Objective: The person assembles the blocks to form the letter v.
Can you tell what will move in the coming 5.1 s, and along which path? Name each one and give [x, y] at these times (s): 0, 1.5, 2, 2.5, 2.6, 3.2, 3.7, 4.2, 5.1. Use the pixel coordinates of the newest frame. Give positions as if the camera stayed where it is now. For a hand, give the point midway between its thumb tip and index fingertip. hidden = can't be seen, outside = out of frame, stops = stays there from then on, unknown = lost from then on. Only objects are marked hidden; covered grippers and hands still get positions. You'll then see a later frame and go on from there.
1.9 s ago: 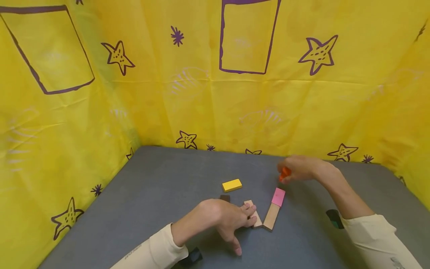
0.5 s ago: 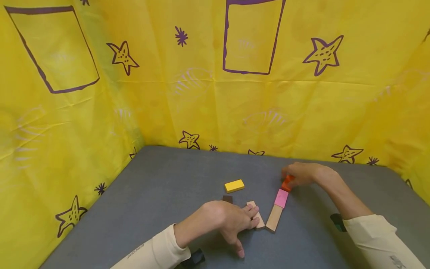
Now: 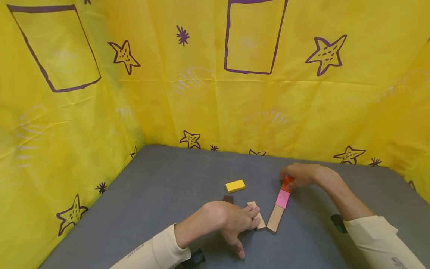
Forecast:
right hand: [283, 188] [284, 191] [284, 193] [285, 192] [285, 193] [286, 193] [285, 192] [286, 202] [288, 207]

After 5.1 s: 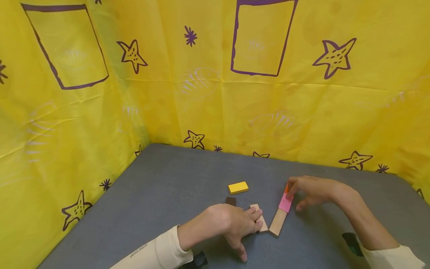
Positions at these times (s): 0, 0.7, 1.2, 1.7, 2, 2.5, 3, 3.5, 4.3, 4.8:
left hand: [254, 245] [254, 245] [254, 245] [255, 246] [255, 247] [254, 238] [242, 198] [239, 184] [237, 190] [240, 192]

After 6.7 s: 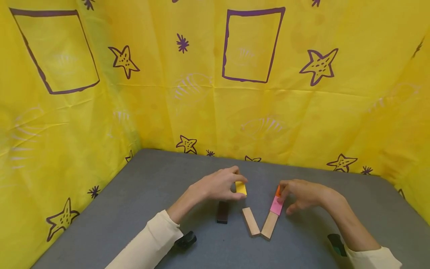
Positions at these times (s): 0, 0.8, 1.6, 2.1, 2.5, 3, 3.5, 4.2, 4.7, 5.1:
yellow block: [241, 189] [243, 196] [243, 199] stops
left hand: [244, 192] [246, 200] [246, 204] [245, 204] stops

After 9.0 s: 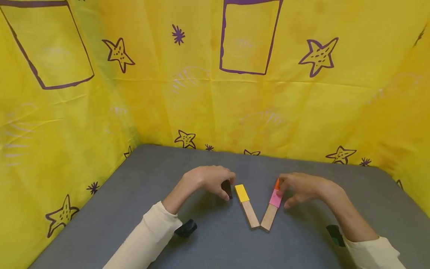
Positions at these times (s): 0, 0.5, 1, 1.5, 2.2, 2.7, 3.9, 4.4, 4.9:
dark brown block: [227, 189] [233, 172] [235, 167] [235, 170] [237, 176] stops
left hand: [229, 195] [234, 176] [235, 171] [235, 175] [237, 180] stops

